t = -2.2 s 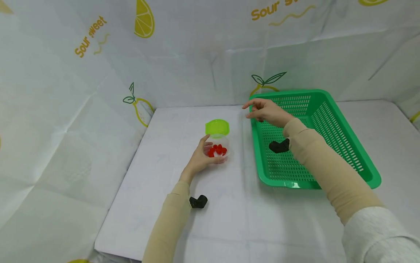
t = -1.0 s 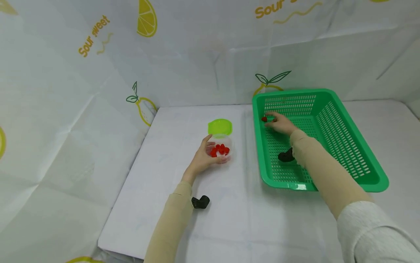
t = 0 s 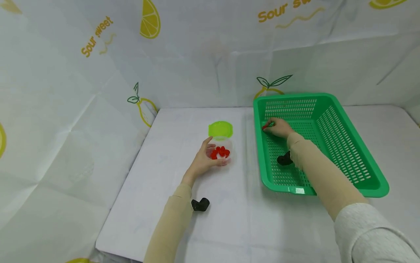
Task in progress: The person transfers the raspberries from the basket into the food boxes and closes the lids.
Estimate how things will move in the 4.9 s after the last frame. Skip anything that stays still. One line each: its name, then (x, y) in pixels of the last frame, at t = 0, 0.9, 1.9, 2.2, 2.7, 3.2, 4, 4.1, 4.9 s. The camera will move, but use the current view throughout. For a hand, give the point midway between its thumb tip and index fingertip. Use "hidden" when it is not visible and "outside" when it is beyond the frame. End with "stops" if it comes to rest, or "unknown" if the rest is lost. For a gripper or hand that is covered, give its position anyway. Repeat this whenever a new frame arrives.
red raspberry: (264, 128) (270, 121) (234, 126) (222, 136) (219, 145) (219, 148) hidden hidden hidden
right hand: (270, 128) (276, 122) (239, 126) (228, 135) (224, 144) (224, 146) (224, 145) (224, 143) (239, 121)

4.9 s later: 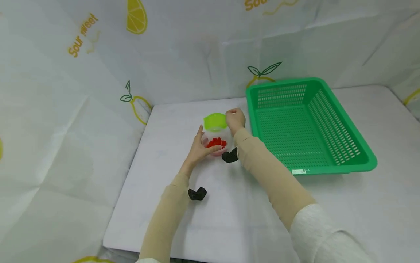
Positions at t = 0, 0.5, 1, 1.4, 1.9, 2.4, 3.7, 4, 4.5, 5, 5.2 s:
lime green food box lid: (216, 122) (216, 122) (216, 122) (216, 122) (217, 123) (216, 117) (212, 113) (213, 115) (215, 122) (216, 128) (215, 131)
left hand: (215, 135) (201, 123) (200, 117) (202, 116) (201, 116) (198, 113) (206, 116) (207, 120) (204, 122) (206, 130) (205, 133)
right hand: (233, 112) (238, 114) (238, 113) (238, 114) (239, 116) (235, 115) (232, 113) (234, 113) (234, 115) (236, 122) (236, 127)

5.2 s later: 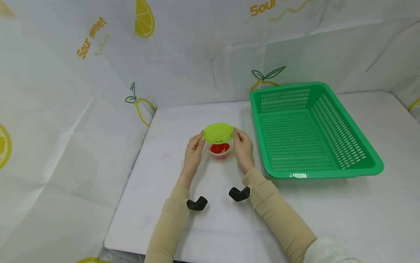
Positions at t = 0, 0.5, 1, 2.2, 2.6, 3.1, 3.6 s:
lime green food box lid: (219, 133) (219, 141) stops

